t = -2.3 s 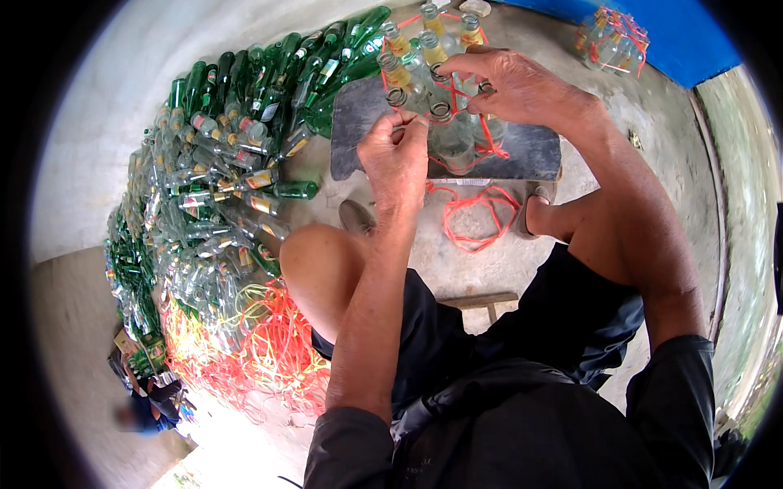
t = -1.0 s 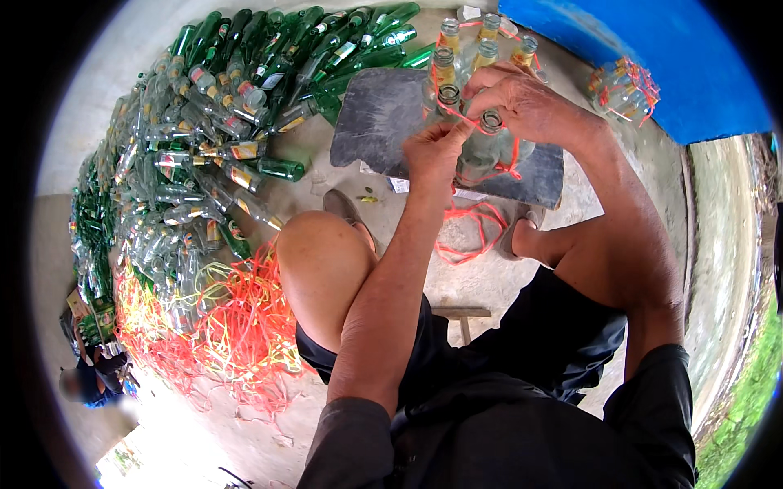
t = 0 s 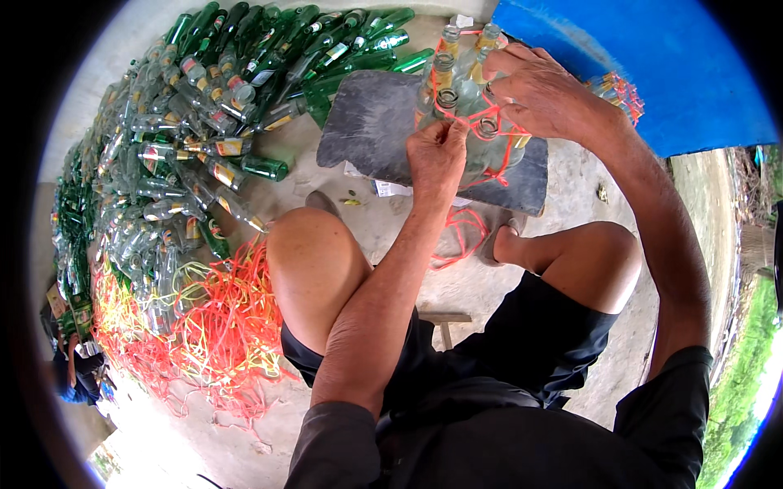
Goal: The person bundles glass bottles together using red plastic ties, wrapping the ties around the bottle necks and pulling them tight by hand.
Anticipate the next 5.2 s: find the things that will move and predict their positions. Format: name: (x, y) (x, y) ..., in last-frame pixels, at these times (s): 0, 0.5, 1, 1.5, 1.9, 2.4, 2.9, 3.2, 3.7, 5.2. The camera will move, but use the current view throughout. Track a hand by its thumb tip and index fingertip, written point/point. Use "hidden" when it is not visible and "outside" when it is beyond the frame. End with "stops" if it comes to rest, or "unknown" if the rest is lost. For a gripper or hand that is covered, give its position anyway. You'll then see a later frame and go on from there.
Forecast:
red plastic tie: (467, 120) (473, 119) (475, 120) (469, 119) (462, 119) (460, 115) (463, 111) (453, 113) (449, 111) (433, 102)
left hand: (467, 121)/(471, 133) (471, 122)/(474, 140) (471, 124)/(478, 136) (458, 123)/(460, 129) (446, 123)/(439, 112) (446, 113)/(452, 97) (454, 92)/(449, 89) (447, 84)/(444, 78) (433, 87)/(420, 85) (434, 102)/(428, 109)
right hand: (512, 104)/(511, 100) (519, 85)/(519, 82) (504, 69)/(504, 72) (508, 80)/(503, 85) (521, 121)/(518, 114) (523, 135)/(517, 126) (522, 132)/(517, 123) (521, 133)/(519, 125) (520, 134)/(519, 125) (461, 90)/(446, 88)

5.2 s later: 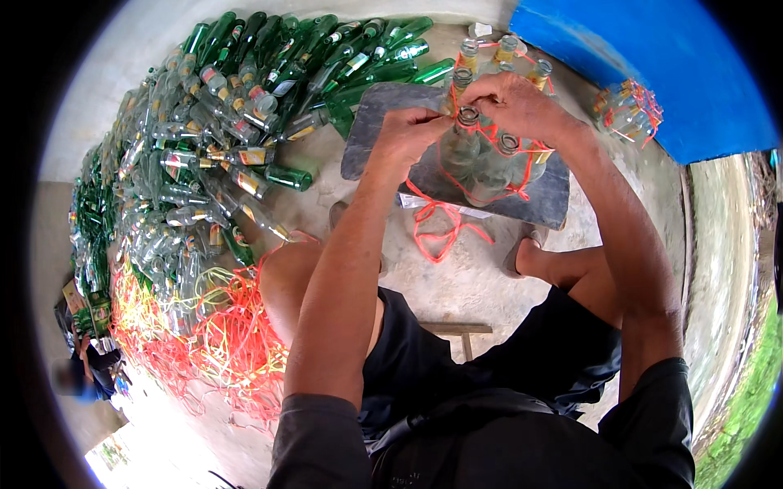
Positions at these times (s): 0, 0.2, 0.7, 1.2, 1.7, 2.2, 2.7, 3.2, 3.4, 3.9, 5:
red plastic tie: (455, 117) (458, 116) (463, 111) (475, 120) (481, 117) (486, 112) (486, 110) (483, 105) (477, 105) (473, 103) (473, 126)
left hand: (457, 118)/(451, 124) (460, 115)/(449, 126) (465, 110)/(454, 119) (464, 104)/(460, 114) (460, 104)/(457, 102) (459, 102)/(455, 71) (455, 104)/(462, 66) (453, 94)/(459, 64) (454, 93)/(461, 65) (453, 91)/(459, 68) (459, 129)/(464, 107)
right hand: (483, 105)/(468, 103) (484, 109)/(462, 106) (487, 118)/(481, 115) (512, 110)/(520, 110) (527, 109)/(533, 104) (536, 108)/(540, 104) (539, 98)/(540, 98) (535, 107)/(533, 102) (541, 130)/(546, 118) (538, 155)/(546, 135) (554, 156)/(545, 128)

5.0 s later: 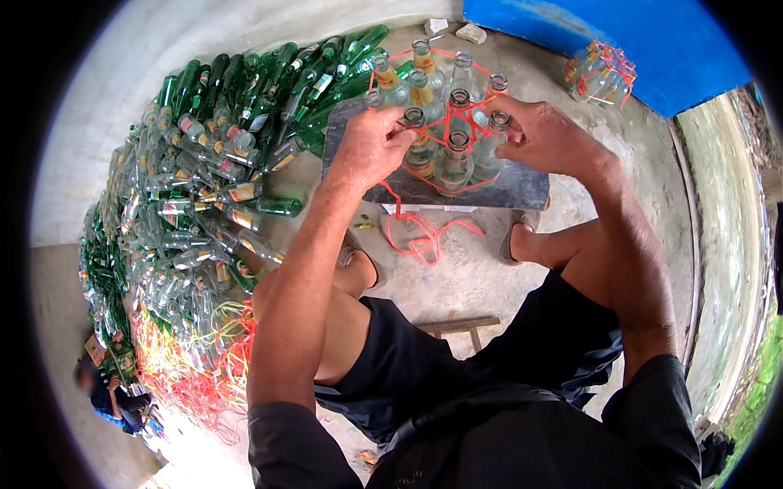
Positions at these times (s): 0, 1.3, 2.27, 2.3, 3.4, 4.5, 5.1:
bundle of clear glass bottles: (443, 116) (448, 122) (456, 122) (455, 122) (436, 126) (456, 164) (453, 173)
red plastic tie: (422, 128) (447, 140) (435, 134) (434, 134) (415, 147) (422, 219) (416, 213)
left hand: (408, 135)/(410, 113) (432, 145)/(426, 132) (439, 111)/(431, 110) (439, 111)/(430, 111) (412, 131)/(410, 136) (417, 133)/(422, 142) (418, 138)/(422, 146)
right hand: (507, 139)/(492, 113) (497, 139)/(487, 129) (482, 144)/(481, 134) (482, 144)/(481, 134) (482, 139)/(477, 127) (482, 142)/(485, 132) (482, 146)/(478, 127)

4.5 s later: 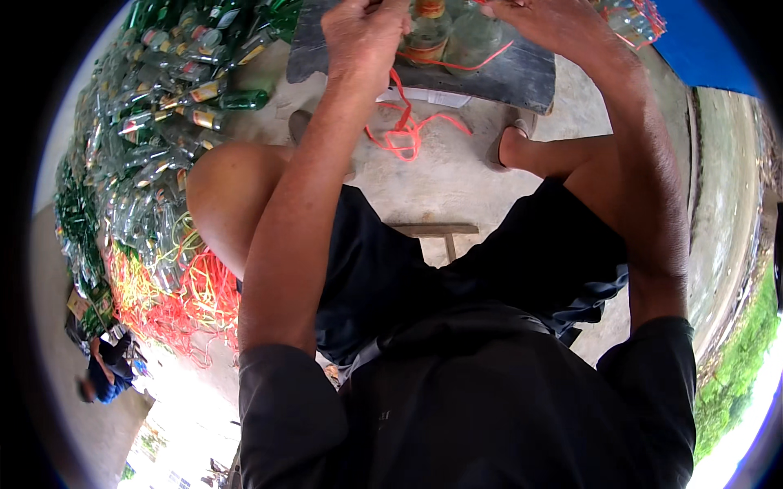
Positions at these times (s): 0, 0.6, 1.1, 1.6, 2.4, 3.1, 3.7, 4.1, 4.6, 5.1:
bundle of clear glass bottles: (450, 27) (445, 36) outside outside outside outside outside outside outside outside
red plastic tie: (399, 92) (392, 86) outside outside outside outside outside outside outside outside
left hand: outside/(408, 5) (404, 1)/(408, 11) (409, 2)/(414, 13) (413, 1)/(416, 22) outside/(421, 13) outside/(421, 5) outside (406, 5)/(416, 16) (387, 4)/(388, 16) (362, 4)/(358, 11)
right hand: (486, 7)/outside (487, 10)/outside outside outside outside outside outside outside outside outside

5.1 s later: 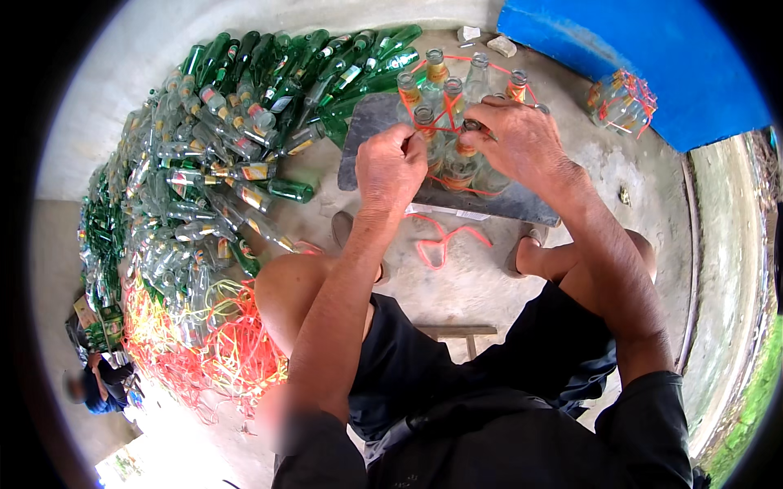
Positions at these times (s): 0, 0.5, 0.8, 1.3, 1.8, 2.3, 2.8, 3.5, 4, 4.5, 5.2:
bundle of clear glass bottles: (460, 120) (462, 119) (464, 118) (460, 120) (462, 123) (468, 122) (494, 127) (494, 136) (489, 135) (491, 137) (483, 136)
red plastic tie: (434, 128) (432, 124) (429, 124) (427, 127) (419, 124) (420, 128) (465, 149) (465, 153) (464, 152) (462, 148) (470, 143)
left hand: (418, 138)/(414, 143) (418, 123)/(406, 126) (432, 100)/(418, 98) (420, 105)/(412, 99) (415, 109)/(410, 116) (416, 119)/(414, 123) (467, 149)/(466, 159) (465, 159)/(467, 156) (464, 156)/(464, 165) (465, 147)/(462, 163) (468, 145)/(466, 157)
right hand: (472, 137)/(478, 122) (470, 139)/(477, 125) (468, 140)/(472, 123) (468, 140)/(479, 132) (505, 140)/(510, 117) (513, 151)/(528, 137) (554, 133)/(558, 112) (563, 115)/(544, 94) (487, 133)/(469, 138) (495, 137)/(469, 147) (509, 123)/(495, 121)

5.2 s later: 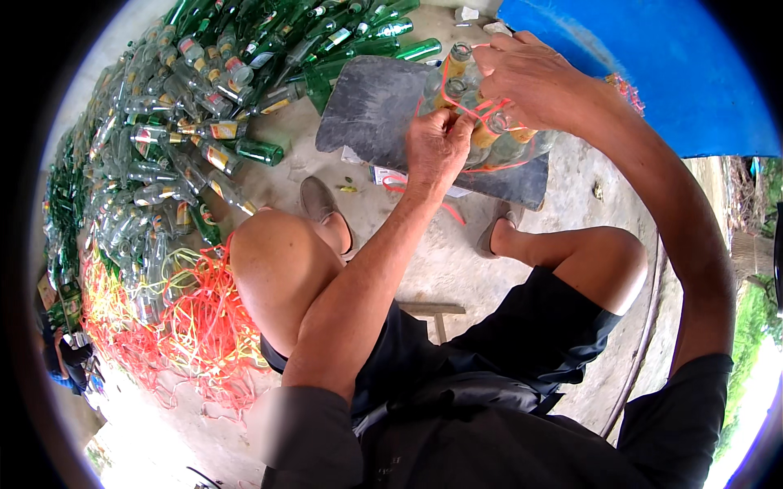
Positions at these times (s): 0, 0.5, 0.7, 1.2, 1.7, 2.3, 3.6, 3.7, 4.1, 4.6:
red plastic tie: (475, 115) (481, 115) (478, 115) (477, 115) (476, 110) (460, 106) (440, 97) stops
left hand: (471, 117)/(465, 129) (474, 118)/(471, 120) (471, 118)/(469, 123) (470, 119)/(470, 123) (459, 116)/(460, 118) (446, 108)/(441, 110) (427, 77)/(424, 75) (426, 81)/(423, 78) (429, 91)/(420, 89) (430, 90)/(427, 93)
right hand: (519, 102)/(505, 97) (527, 81)/(529, 80) (521, 71)/(519, 72) (506, 63)/(503, 64) (520, 65)/(512, 67) (528, 120)/(522, 111) (523, 123)/(517, 117) (524, 123)/(518, 117) (527, 124)/(520, 112) (476, 78)/(459, 73)

